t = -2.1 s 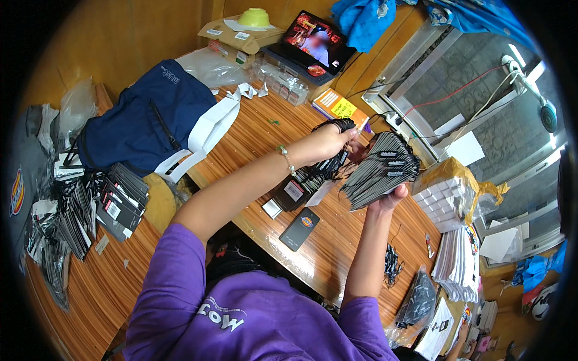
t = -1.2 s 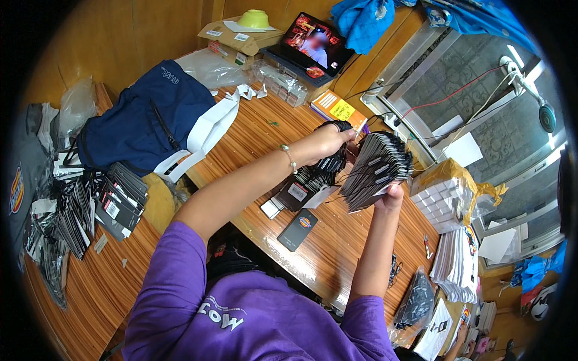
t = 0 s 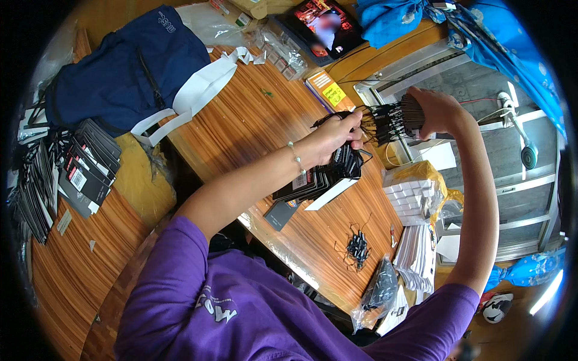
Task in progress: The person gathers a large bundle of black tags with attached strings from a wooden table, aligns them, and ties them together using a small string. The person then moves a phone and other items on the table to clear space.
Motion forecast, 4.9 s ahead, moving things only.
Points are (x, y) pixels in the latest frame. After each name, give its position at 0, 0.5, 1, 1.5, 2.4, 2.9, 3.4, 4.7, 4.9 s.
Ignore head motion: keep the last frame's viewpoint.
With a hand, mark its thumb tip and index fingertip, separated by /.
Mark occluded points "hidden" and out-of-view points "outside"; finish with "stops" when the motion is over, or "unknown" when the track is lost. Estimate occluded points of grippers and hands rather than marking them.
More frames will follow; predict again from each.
bundle of black tags with strings: (339, 164) (331, 164) (328, 164) (327, 148) (334, 155) (329, 155) (332, 160) (379, 123) (378, 127)
left hand: (362, 113)/(360, 128) (368, 120)/(366, 136) (383, 137)/(370, 146) (380, 121)/(372, 130) (369, 107)/(366, 117) (369, 116)/(360, 119) (365, 108)/(360, 122) (363, 76)/(361, 92) (381, 76)/(373, 92)
right hand: (426, 138)/(412, 98) (424, 119)/(410, 78) (432, 127)/(422, 88) (430, 132)/(423, 95) (437, 114)/(429, 72) (433, 108)/(424, 63) (432, 99)/(425, 88) (411, 160)/(422, 117) (398, 177)/(419, 141)

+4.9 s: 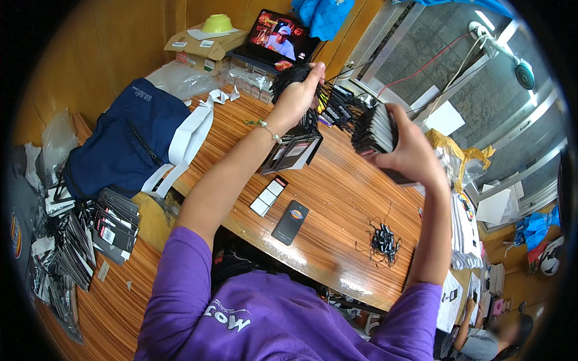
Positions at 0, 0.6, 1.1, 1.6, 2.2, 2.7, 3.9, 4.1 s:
bundle of black tags with strings: (339, 116) (329, 129) (324, 136) (338, 155) (340, 152) (345, 157) stops
left hand: (322, 66)/(325, 85) (391, 77)/(352, 83) (377, 88)/(348, 93) (399, 99)/(375, 113) (395, 112)/(378, 105) (412, 108)/(384, 113) (390, 109)/(381, 102) (392, 113)/(384, 99)
right hand: (376, 157)/(388, 111) (314, 167)/(356, 137) (368, 133)/(383, 121) (356, 118)/(371, 102) (362, 112)/(392, 99) (371, 103)/(411, 98) (357, 105)/(353, 98) (361, 103)/(356, 96)

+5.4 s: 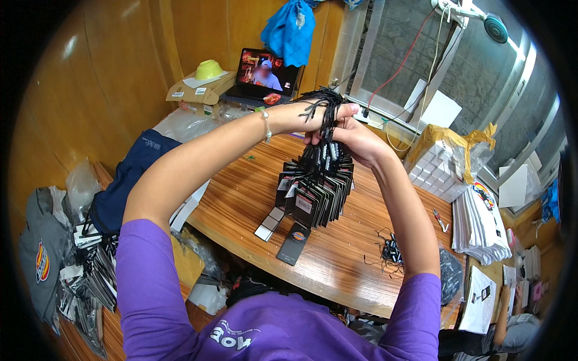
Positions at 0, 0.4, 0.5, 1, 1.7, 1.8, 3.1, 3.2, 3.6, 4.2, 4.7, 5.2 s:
bundle of black tags with strings: (319, 176) (310, 176) (310, 176) (306, 176) (300, 186) (301, 185) (303, 183) (298, 183) (294, 189) (271, 180) (258, 172) (236, 178)
left hand: (359, 107)/(329, 134) (354, 100)/(338, 122) (352, 105)/(336, 128) (348, 115)/(330, 138) (348, 128)/(325, 147) (349, 129)/(324, 147) (264, 112)/(265, 105) (256, 112)/(256, 104) (285, 173)/(280, 156) (258, 127)/(269, 133) (250, 109)/(260, 113) (228, 108)/(237, 114)
right hand: (317, 132)/(311, 132) (312, 132)/(309, 135) (313, 133)/(308, 135) (323, 130)/(305, 133) (320, 151)/(302, 143) (318, 150)/(301, 143) (307, 137)/(315, 153) (304, 135)/(307, 155) (286, 140)/(298, 153) (263, 127)/(268, 137) (247, 121)/(252, 125) (228, 127)/(230, 131)

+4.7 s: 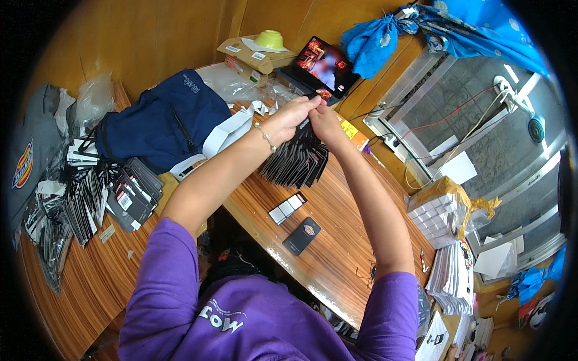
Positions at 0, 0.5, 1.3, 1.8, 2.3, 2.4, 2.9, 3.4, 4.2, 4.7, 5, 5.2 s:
bundle of black tags with strings: (298, 157) (281, 155) (237, 127) (228, 149) (266, 160) (266, 162) (279, 159) (275, 165) (287, 169) (282, 166) stops
thin yellow rubber band: hidden hidden hidden hidden (289, 130) (300, 126) (300, 116) (299, 132) (309, 134) (299, 136) (297, 142) (294, 143)
left hand: (319, 98)/(325, 105) (306, 88)/(310, 97) (245, 64)/(248, 77) (227, 84)/(226, 102) (274, 100)/(269, 113) (279, 101)/(275, 114) (294, 108)/(294, 118) (296, 118)/(294, 128) (313, 127)/(307, 136) (308, 122)/(300, 130) stops
right hand: (308, 106)/(307, 111) (293, 104)/(290, 108) (292, 118)/(292, 121) (265, 140)/(266, 137) (288, 128)/(290, 123) (301, 125)/(306, 118) (302, 120)/(308, 109) (304, 132)/(310, 124) (313, 132)/(321, 122) (300, 142)/(294, 149) (309, 144)/(302, 142) (301, 147)/(296, 142)

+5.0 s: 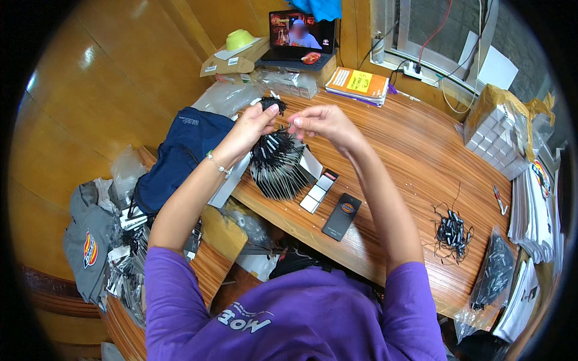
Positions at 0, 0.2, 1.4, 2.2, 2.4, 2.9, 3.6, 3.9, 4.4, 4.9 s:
bundle of black tags with strings: (276, 160) (279, 160) (304, 134) (397, 145) (396, 157) (392, 163) (407, 164) (412, 161) (407, 160) (401, 165)
thin yellow rubber band: (283, 126) (279, 130) hidden (401, 98) (411, 118) (408, 126) (403, 139) (404, 134) (399, 139) (397, 132)
left hand: (277, 105)/(274, 117) (279, 104)/(275, 116) (299, 48)/(294, 64) (376, 69)/(380, 75) (375, 96)/(376, 95) (390, 132)/(404, 128) (386, 142)/(390, 137) (391, 142)/(386, 136) (403, 147)/(394, 138) (396, 137)/(384, 128)
right hand: (293, 124)/(289, 124) (286, 131)/(284, 127) (284, 78)/(280, 78) (397, 100)/(393, 105) (407, 121)/(405, 127) (398, 134)/(396, 132) (407, 132)/(406, 133) (415, 123)/(412, 123) (409, 123)/(404, 113) (400, 123)/(396, 124)

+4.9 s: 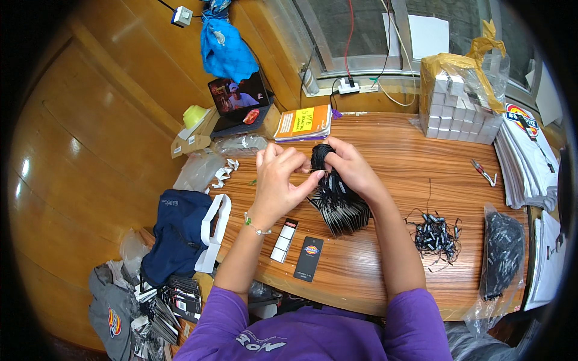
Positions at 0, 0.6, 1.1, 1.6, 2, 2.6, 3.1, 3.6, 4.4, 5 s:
bundle of black tags with strings: (340, 197) (339, 199) (339, 200) (339, 204) (338, 206) (337, 207) (335, 204) (330, 203) (326, 200) (319, 202)
thin yellow rubber band: (317, 171) (312, 165) (319, 174) (324, 179) (322, 175) (319, 175) (317, 183) (313, 183) (304, 166) (306, 162)
left hand: (318, 175)/(302, 173) (309, 169)/(299, 171) (326, 180)/(305, 183) (333, 186)/(312, 191) (324, 181)/(314, 182) (317, 178)/(309, 180) (311, 178)/(301, 193) (308, 176)/(297, 194) (292, 163)/(293, 148) (309, 163)/(305, 150)
right hand: (325, 157)/(322, 159) (322, 157)/(316, 159) (329, 152)/(321, 152) (329, 150)/(327, 155) (323, 154)/(318, 161) (321, 156)/(316, 163) (325, 151)/(323, 159) (323, 152)/(323, 158) (322, 149)/(315, 146) (318, 155)/(311, 148)

